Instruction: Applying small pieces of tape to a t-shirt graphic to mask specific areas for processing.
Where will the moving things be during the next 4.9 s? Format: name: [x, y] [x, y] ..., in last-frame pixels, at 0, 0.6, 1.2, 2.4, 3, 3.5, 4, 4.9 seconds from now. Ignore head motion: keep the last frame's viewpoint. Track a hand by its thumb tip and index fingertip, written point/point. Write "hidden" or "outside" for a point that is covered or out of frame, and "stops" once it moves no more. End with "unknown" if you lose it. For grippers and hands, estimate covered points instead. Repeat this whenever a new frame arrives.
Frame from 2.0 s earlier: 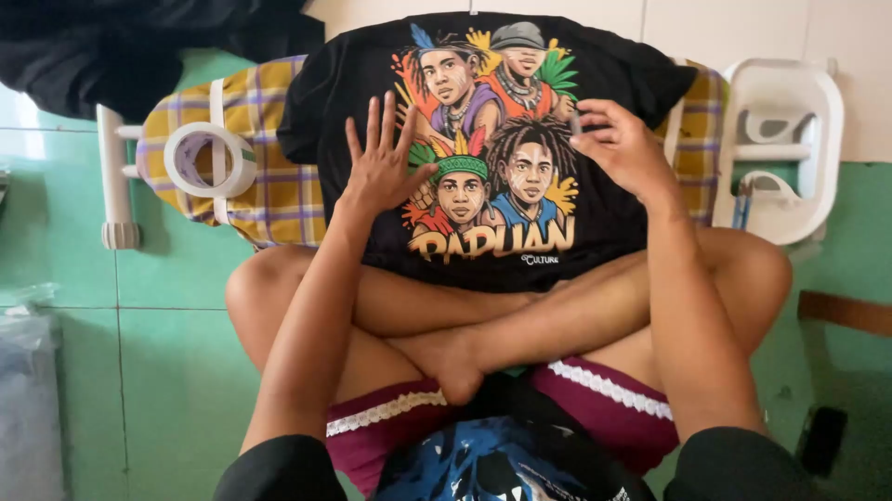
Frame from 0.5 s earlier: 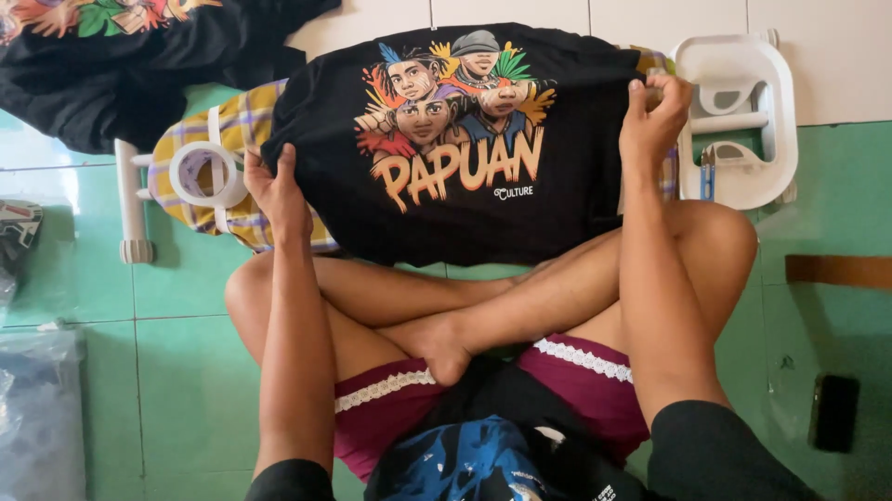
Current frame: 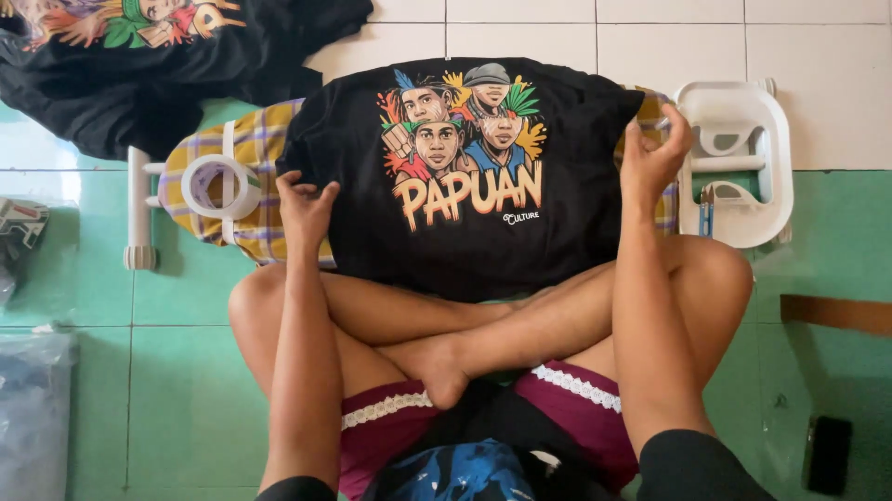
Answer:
black t-shirt with Papuan graphic: [468, 170] [465, 167] [465, 167] [474, 206] [470, 207] [474, 186] [472, 192] [473, 197]
small piece of clear tape: hidden [573, 160] [546, 184] hidden hidden hidden hidden hidden
left hand: [335, 187]/[297, 175] [401, 192]/[395, 168] [458, 244]/[450, 194] [416, 173]/[415, 170] [427, 130]/[419, 108] [415, 80]/[408, 60] [443, 120]/[429, 86] [442, 127]/[429, 86]
right hand: [631, 126]/[664, 106] [573, 154]/[581, 138] [548, 190]/[545, 174] [526, 176]/[529, 179] [468, 123]/[471, 113] [468, 84]/[470, 56] [445, 112]/[446, 90] [441, 117]/[447, 93]

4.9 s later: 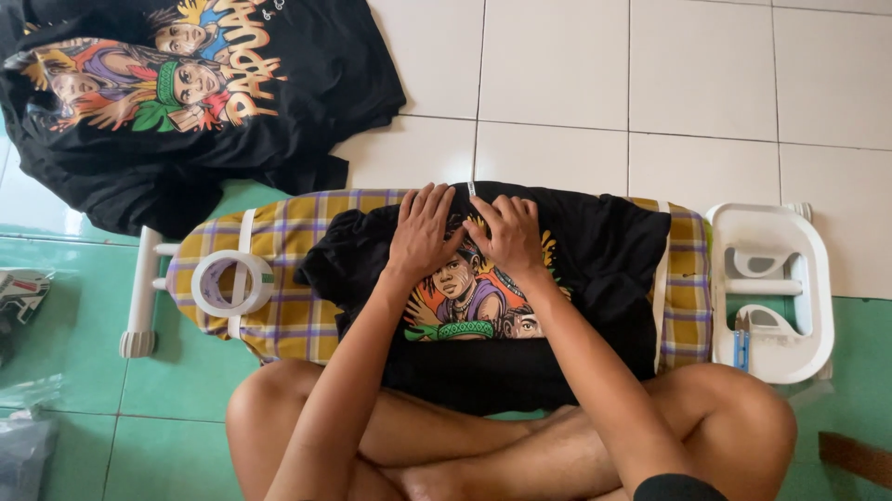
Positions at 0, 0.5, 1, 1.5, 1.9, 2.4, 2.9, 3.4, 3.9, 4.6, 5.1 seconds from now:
black t-shirt with Papuan graphic: [491, 299] [489, 298] [489, 299] [489, 299] [487, 290] [489, 281] [489, 290] [490, 286] stops
left hand: [464, 228]/[453, 187] [466, 241]/[459, 190] [451, 323]/[427, 262] [413, 281]/[402, 266] [396, 231]/[376, 204] [365, 185]/[360, 176] [400, 276]/[364, 291] [418, 314]/[422, 309] [419, 332]/[400, 342] [457, 324]/[446, 263] [453, 324]/[439, 259]
right hand: [465, 221]/[472, 196] [467, 222]/[470, 196] [503, 299]/[505, 270] [607, 266]/[641, 229] [586, 228]/[603, 198] [607, 184]/[616, 177] [591, 261]/[616, 273] [564, 307]/[567, 300] [529, 308]/[543, 311] [466, 229]/[465, 191] [523, 287]/[529, 242]

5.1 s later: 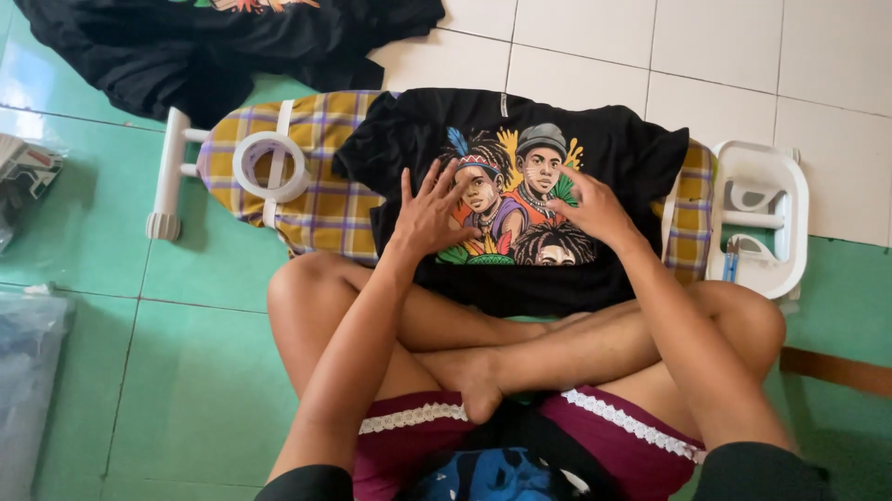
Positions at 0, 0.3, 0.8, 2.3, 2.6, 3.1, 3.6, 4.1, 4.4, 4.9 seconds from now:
small piece of clear tape: hidden hidden [551, 181] [545, 204] [551, 198] [564, 178] [574, 131] [545, 158] [535, 162] [569, 137]
left hand: [481, 238]/[472, 176] [479, 246]/[458, 171] [473, 201]/[433, 150] [471, 211]/[441, 162] [471, 210]/[442, 162] [527, 244]/[519, 189] [533, 214]/[528, 196] [526, 193]/[516, 145] [525, 192]/[525, 150] [510, 183]/[491, 126]
right hand: [550, 207]/[558, 167] [583, 203]/[585, 176] [546, 192]/[546, 182] [547, 210]/[548, 189] [553, 202]/[548, 192] [564, 184]/[565, 159] [579, 133]/[590, 120] [541, 161]/[540, 135] [539, 160]/[535, 135] [570, 136]/[575, 125]

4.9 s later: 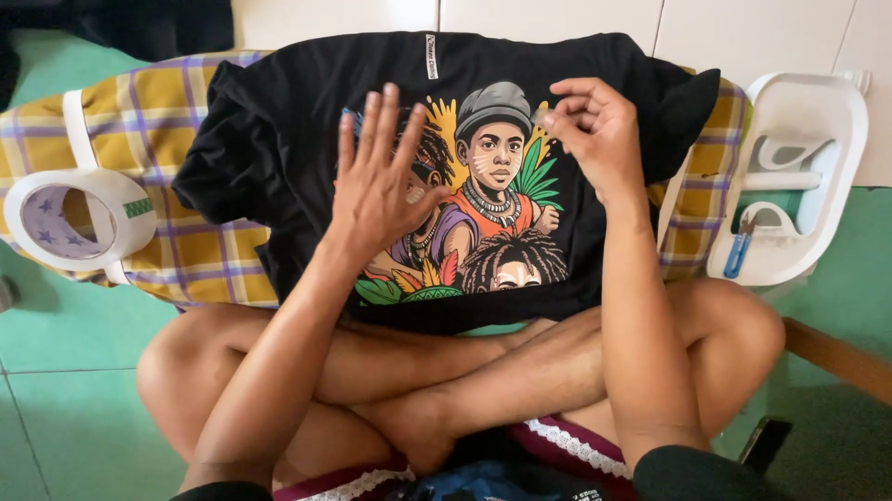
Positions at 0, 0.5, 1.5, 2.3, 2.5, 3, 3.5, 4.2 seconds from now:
black t-shirt with Papuan graphic: [457, 192] [457, 192] [457, 192] [457, 192] [457, 192] [453, 190] [437, 201] [453, 196]
small piece of clear tape: [539, 116] [547, 123] [489, 141] [512, 111] [510, 112] [497, 122] [344, 125] [247, 148]
left hand: [456, 191]/[419, 104] [426, 159]/[360, 78] [413, 136]/[312, 58] [468, 204]/[456, 121] [434, 165]/[398, 83] [261, 96]/[210, 48] [91, 86]/[80, 77] [264, 161]/[194, 58]
right hand: [542, 116]/[550, 94] [545, 119]/[545, 93] [488, 138]/[487, 115] [511, 112]/[523, 89] [510, 114]/[518, 93] [497, 117]/[508, 83] [351, 124]/[349, 102] [254, 140]/[237, 110]

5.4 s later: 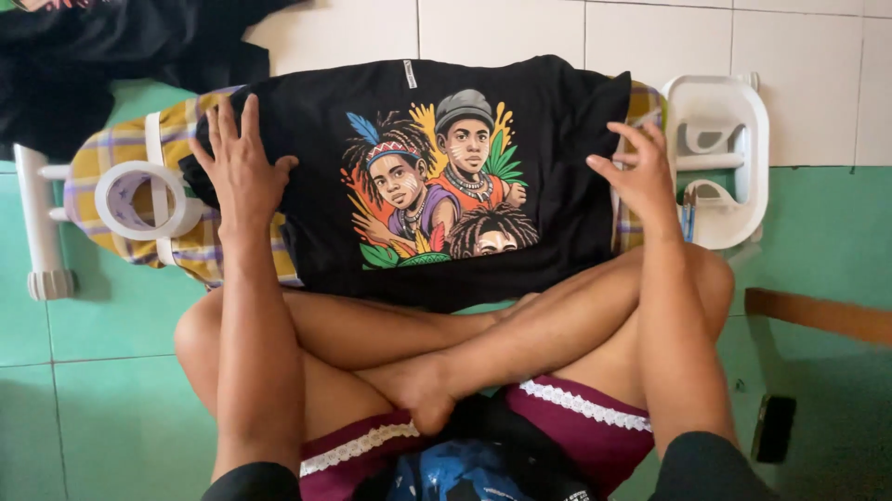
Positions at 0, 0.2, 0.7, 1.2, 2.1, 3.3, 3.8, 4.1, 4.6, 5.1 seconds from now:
black t-shirt with Papuan graphic: [439, 192] [439, 192] [435, 192] [464, 257] [437, 163] [445, 174] stops
small piece of clear tape: [565, 94] [613, 86] [516, 149] [634, 155] [627, 76] hidden [458, 211] [444, 225] stops
left hand: [292, 163]/[250, 98] [336, 197]/[308, 185] [358, 263]/[352, 257] [285, 243]/[303, 237] [313, 192]/[262, 193] [305, 241]/[271, 226] [433, 250]/[412, 201] [434, 256]/[412, 196] [433, 255]/[434, 236] [430, 253]/[434, 234]
right hand: [593, 159]/[610, 126] [548, 171]/[557, 129] [526, 254]/[514, 221] [608, 237]/[605, 222] [575, 153]/[584, 122] [583, 231]/[628, 164] [460, 207]/[457, 184] [446, 227]/[444, 199] [440, 232]/[443, 205] [450, 230]/[441, 204]

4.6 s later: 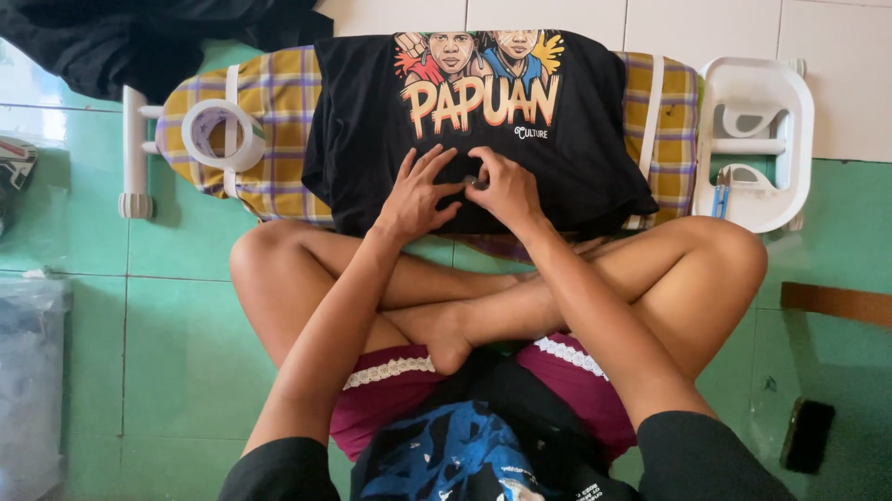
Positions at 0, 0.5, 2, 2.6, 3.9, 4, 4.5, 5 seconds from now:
small piece of clear tape: [470, 182] [468, 180] [475, 183] [465, 182] [463, 183] [461, 186] [466, 184] [498, 145]
left hand: [459, 207]/[461, 190] [456, 207]/[461, 189] [458, 206]/[458, 187] [457, 205]/[458, 190] [456, 207]/[453, 171] [456, 208]/[454, 178] [456, 206]/[451, 186] [456, 206]/[455, 161]
right hand: [467, 185]/[471, 158] [476, 183]/[470, 156] [464, 186]/[465, 151] [475, 179]/[469, 148] [467, 186]/[464, 163] [459, 185]/[463, 160] [469, 186]/[469, 152] [505, 144]/[511, 126]

